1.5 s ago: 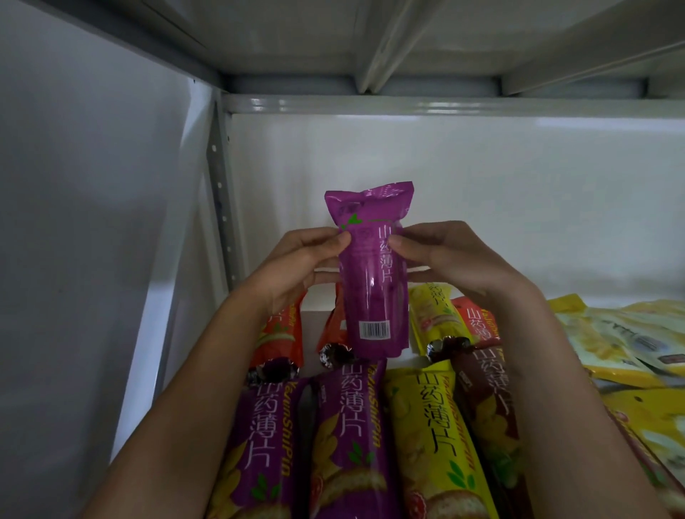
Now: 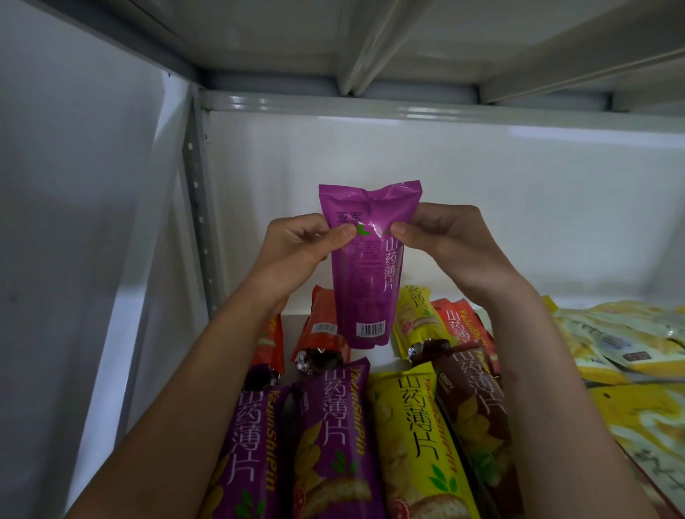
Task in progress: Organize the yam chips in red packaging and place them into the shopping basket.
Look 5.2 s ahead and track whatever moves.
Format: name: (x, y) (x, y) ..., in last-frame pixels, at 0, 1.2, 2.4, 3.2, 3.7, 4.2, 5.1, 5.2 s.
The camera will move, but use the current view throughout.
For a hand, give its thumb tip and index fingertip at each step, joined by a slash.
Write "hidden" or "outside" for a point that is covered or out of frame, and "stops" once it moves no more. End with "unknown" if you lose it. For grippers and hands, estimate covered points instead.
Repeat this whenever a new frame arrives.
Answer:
purple yam chip packet: (368, 265) (363, 264) (363, 270) (368, 264) (369, 264) (367, 250) (365, 230) (363, 229)
left hand: (350, 229)/(351, 233) (333, 213)/(346, 221) (357, 219)/(361, 207) (348, 209)/(359, 207) (348, 215)/(360, 224) (357, 225)/(367, 229) (361, 257)/(366, 248) (359, 255)/(364, 247)
right hand: (398, 227)/(386, 212) (393, 217)/(383, 203) (384, 199)/(374, 200) (385, 207)/(376, 207) (385, 211)/(378, 209) (384, 208)/(376, 215) (374, 228)/(368, 223) (373, 226)/(367, 224)

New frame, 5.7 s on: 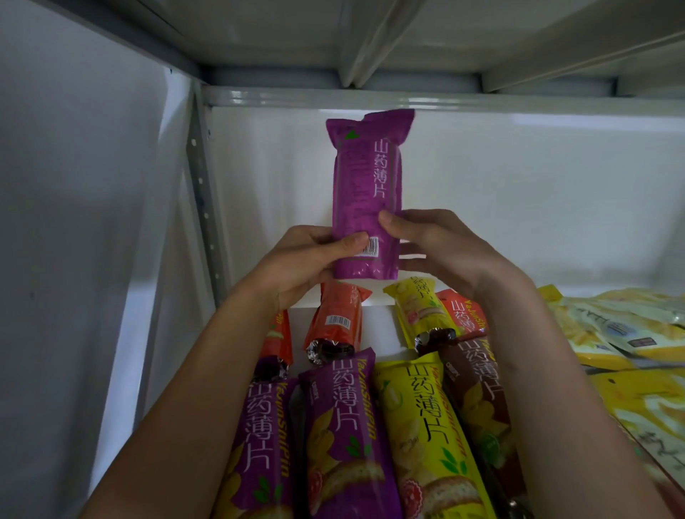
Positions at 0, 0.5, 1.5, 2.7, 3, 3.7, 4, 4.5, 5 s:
purple yam chip packet: (367, 196) (370, 191) (362, 189) (347, 191) (357, 202) (363, 222) (367, 229) (365, 242) (366, 249)
left hand: (364, 242)/(366, 236) (363, 258)/(368, 240) (346, 210)/(354, 211) (334, 207)/(349, 209) (338, 204)/(354, 209) (342, 198)/(357, 206) (349, 205)/(360, 208) (344, 192)/(358, 202) (345, 186)/(362, 196)
right hand: (380, 221)/(371, 225) (379, 233)/(369, 225) (377, 217)/(380, 224) (369, 208)/(365, 219) (372, 213)/(370, 223) (374, 206)/(368, 219) (387, 193)/(375, 209) (390, 189)/(385, 207) (389, 188)/(381, 194)

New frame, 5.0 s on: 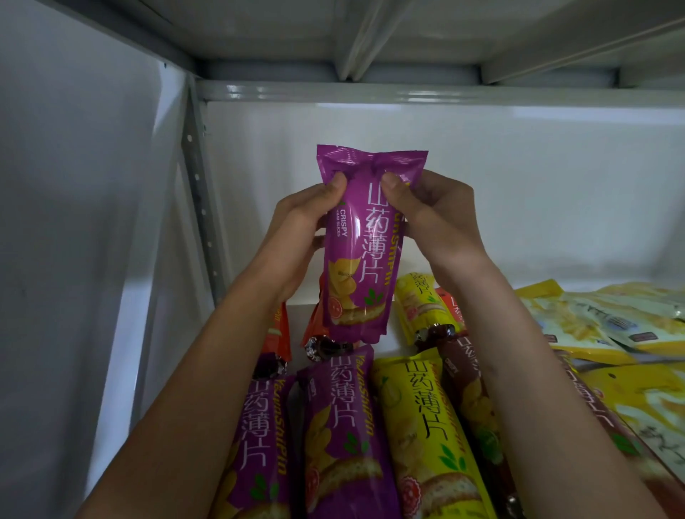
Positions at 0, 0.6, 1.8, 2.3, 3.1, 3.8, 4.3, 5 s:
purple yam chip packet: (364, 244) (356, 259) (358, 241) (360, 222) (377, 210) (382, 258) (373, 299) (374, 310)
left hand: (342, 180)/(359, 191) (345, 177)/(351, 186) (337, 186)/(347, 197) (347, 196)/(358, 200) (375, 246)/(374, 234) (382, 269)/(378, 257) (372, 305)/(349, 313) (371, 317)/(373, 299)
right hand: (387, 182)/(379, 188) (367, 187)/(359, 198) (379, 187)/(370, 202) (383, 190)/(373, 201) (385, 207)/(381, 205) (385, 253)/(412, 241) (376, 301)/(395, 309) (380, 308)/(370, 310)

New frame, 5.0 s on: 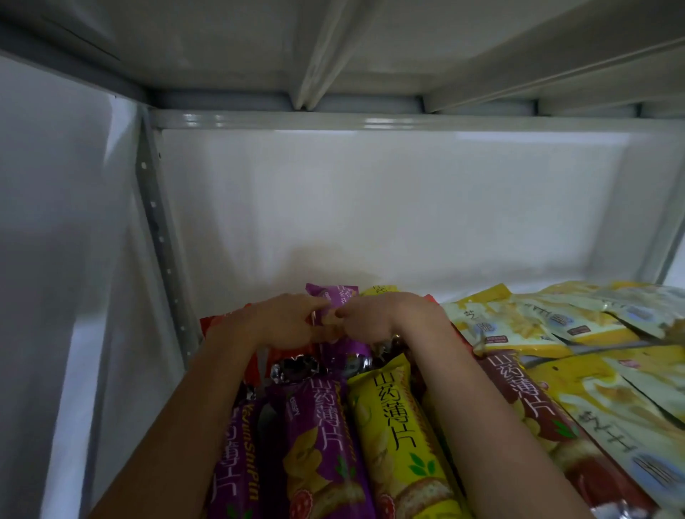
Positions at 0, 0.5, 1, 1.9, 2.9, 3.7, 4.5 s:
yellow yam chip packet: (380, 297) (380, 297) (398, 314) (400, 238) (408, 241) (406, 276) (409, 279)
left hand: (337, 334)/(339, 315) (394, 294)/(390, 296) (401, 315)/(382, 320) (411, 247)/(369, 235) (406, 266)/(405, 256) (398, 238)/(396, 238) (401, 237)/(398, 245)
right hand: (345, 325)/(336, 327) (404, 287)/(417, 299) (397, 312)/(416, 317) (429, 275)/(415, 256) (442, 242)/(417, 234) (434, 238)/(418, 239) (441, 225)/(425, 222)

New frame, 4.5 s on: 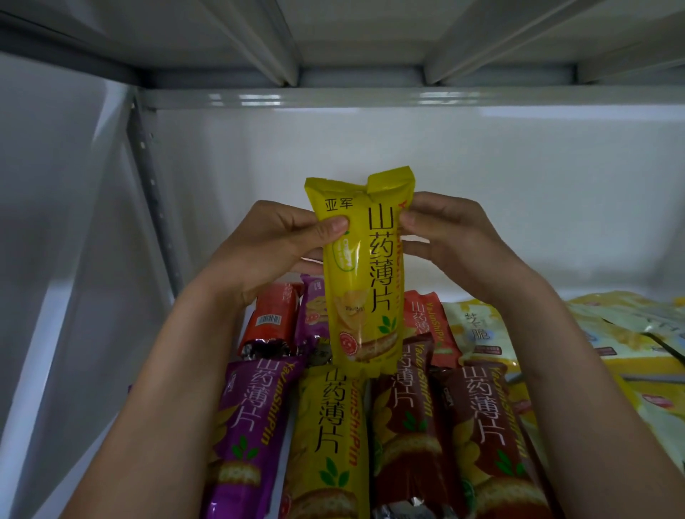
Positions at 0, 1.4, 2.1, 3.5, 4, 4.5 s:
yellow yam chip packet: (363, 272) (368, 276) (370, 260) (369, 239) (370, 222) (367, 207)
left hand: (343, 226)/(352, 234) (359, 228)/(364, 210) (356, 214)/(363, 201) (369, 239)/(371, 237) (369, 247)/(370, 253) (366, 257)/(369, 245)
right hand: (398, 215)/(384, 210) (394, 199)/(384, 199) (402, 207)/(388, 190) (398, 213)/(384, 223) (397, 224)/(379, 229) (390, 239)/(372, 239)

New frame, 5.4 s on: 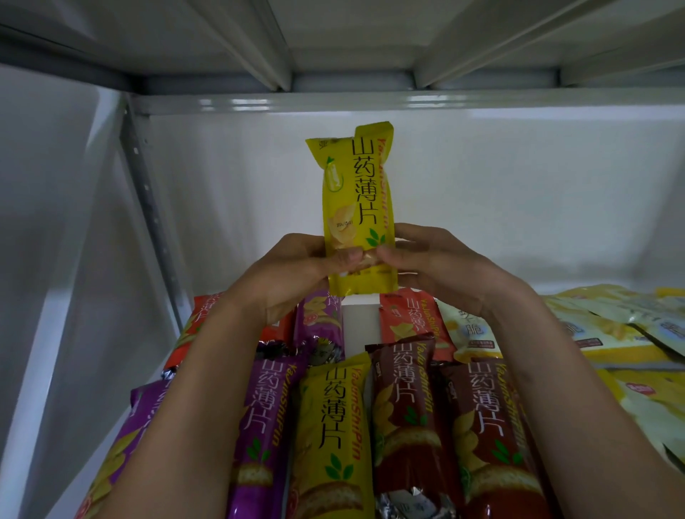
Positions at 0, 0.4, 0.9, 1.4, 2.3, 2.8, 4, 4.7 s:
yellow yam chip packet: (359, 212) (358, 229) (358, 238) (358, 251) (382, 269) (384, 265) (365, 323) (364, 318)
red yam chip packet: (413, 322) (413, 322) (413, 322) (413, 322) (413, 322) (413, 322) (413, 322) (427, 320)
left hand: (358, 255)/(366, 249) (356, 244)/(365, 247) (347, 238)/(353, 231) (343, 221)/(351, 214) (348, 215)/(357, 222) (367, 232)/(367, 217) (354, 297)/(339, 300) (394, 320)/(381, 301)
right hand: (382, 254)/(365, 235) (384, 245)/(366, 239) (384, 225)/(362, 226) (389, 210)/(363, 212) (391, 207)/(383, 199) (383, 226)/(374, 225) (382, 305)/(383, 313) (422, 323)/(436, 304)

